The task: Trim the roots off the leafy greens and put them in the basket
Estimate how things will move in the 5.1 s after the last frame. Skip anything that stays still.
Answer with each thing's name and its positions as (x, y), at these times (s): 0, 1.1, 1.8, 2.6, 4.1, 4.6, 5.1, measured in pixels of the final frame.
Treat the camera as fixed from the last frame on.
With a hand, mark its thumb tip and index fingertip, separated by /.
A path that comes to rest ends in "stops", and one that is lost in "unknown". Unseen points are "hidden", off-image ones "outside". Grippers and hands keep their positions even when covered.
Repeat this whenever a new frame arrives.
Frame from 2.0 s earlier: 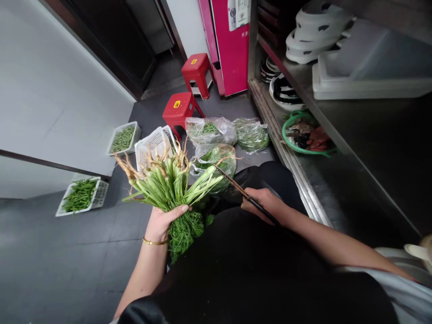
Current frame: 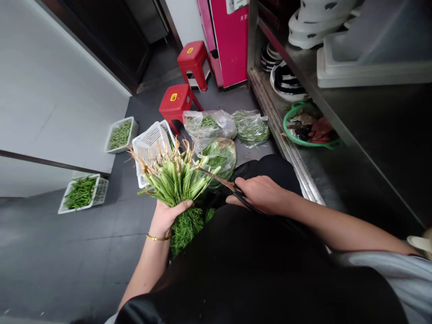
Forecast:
black-handled scissors: (234, 189) (231, 187) (239, 185) (239, 179) (244, 189) (242, 195) (250, 187)
left hand: (192, 201)/(185, 187) (196, 199)/(192, 195) (197, 198)/(191, 191) (196, 201)/(190, 190) (197, 208)/(195, 201) (190, 209)/(191, 207) (190, 208)/(193, 207)
right hand: (225, 200)/(240, 192) (224, 199)/(237, 193) (230, 192)/(243, 186) (233, 190)/(246, 183) (243, 207)/(256, 192) (237, 207)/(251, 205) (245, 197)/(256, 195)

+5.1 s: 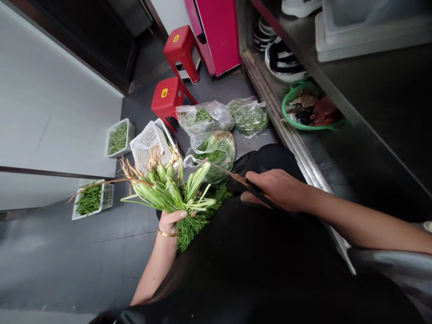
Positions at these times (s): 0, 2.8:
black-handled scissors: (246, 184) (275, 173)
left hand: (186, 210)/(190, 209) (195, 208)/(194, 204)
right hand: (240, 196)/(253, 191) (269, 191)/(278, 189)

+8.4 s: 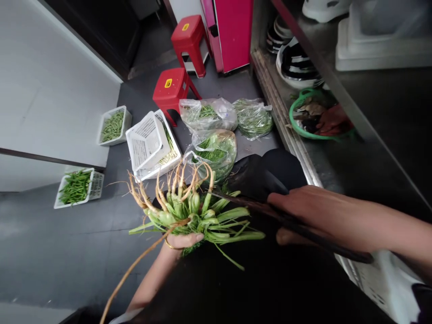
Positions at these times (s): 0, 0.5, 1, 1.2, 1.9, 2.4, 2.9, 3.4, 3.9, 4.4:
bunch of leafy greens with roots: (189, 221) (196, 216) (197, 213) (199, 206) (206, 203) (206, 202) (209, 205) (207, 205) (210, 209) (207, 206)
black-handled scissors: (277, 214) (290, 205) (269, 197) (289, 190) (266, 185) (283, 180) (268, 194) (273, 178) (289, 192) (295, 187)
left hand: (202, 237)/(207, 218) (201, 234)/(209, 212) (205, 232)/(209, 213) (207, 220)/(208, 205) (213, 218)/(216, 204) (212, 217)/(215, 199) (216, 220)/(216, 206) (215, 221)/(215, 206) (215, 226)/(217, 210) (214, 220)/(214, 207)
right hand: (274, 237)/(276, 223) (281, 218)/(292, 214) (259, 205)/(276, 204) (277, 208)/(291, 205) (267, 196)/(278, 183) (277, 192)/(286, 188) (259, 202)/(276, 202) (264, 191)/(278, 198) (282, 204)/(295, 199) (286, 201)/(301, 197)

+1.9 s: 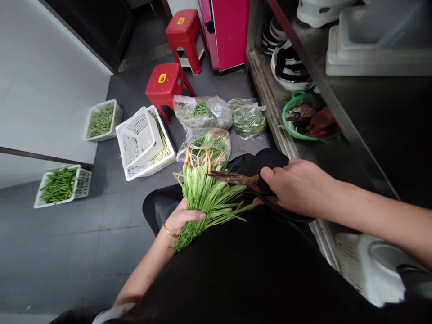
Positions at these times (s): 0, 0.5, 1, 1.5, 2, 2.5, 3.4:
black-handled scissors: (258, 184) (274, 179) (260, 192) (265, 176) (280, 190) (286, 186) (287, 196)
right hand: (259, 194)/(269, 182) (268, 190)/(277, 187) (251, 200)/(267, 200) (256, 190)/(269, 196) (273, 201)/(285, 197) (277, 198)/(290, 195) (277, 210)/(289, 201)

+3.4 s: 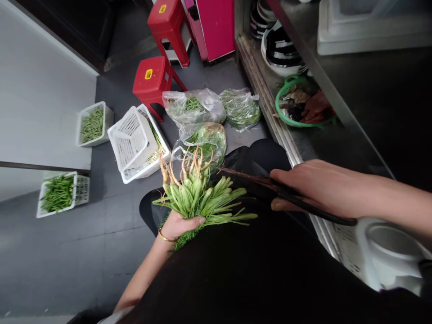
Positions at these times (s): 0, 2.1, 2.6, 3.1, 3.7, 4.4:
black-handled scissors: (278, 189) (279, 194) (278, 195) (286, 190) (270, 194) (276, 190)
right hand: (267, 204)/(281, 194) (268, 211)/(281, 196) (269, 209)/(283, 195) (276, 207)/(293, 193) (266, 209)/(279, 192) (268, 207)/(282, 196)

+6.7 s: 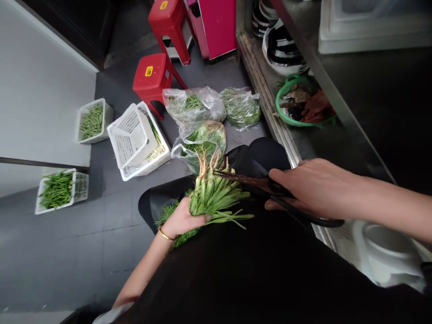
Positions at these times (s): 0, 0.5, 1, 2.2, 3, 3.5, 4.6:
black-handled scissors: (273, 188) (278, 185) (287, 198) (274, 193) (277, 195) (292, 204) (285, 203)
left hand: (209, 216)/(209, 208) (209, 217)/(209, 205) (210, 216)/(211, 205) (210, 218)/(208, 214) (210, 218)/(214, 210) (203, 216)/(207, 201) (206, 219)/(214, 191)
right hand: (265, 203)/(279, 187) (271, 198)/(283, 186) (279, 210)/(291, 200) (265, 205)/(278, 194) (268, 207)/(281, 194) (277, 220)/(290, 205) (270, 214)/(289, 208)

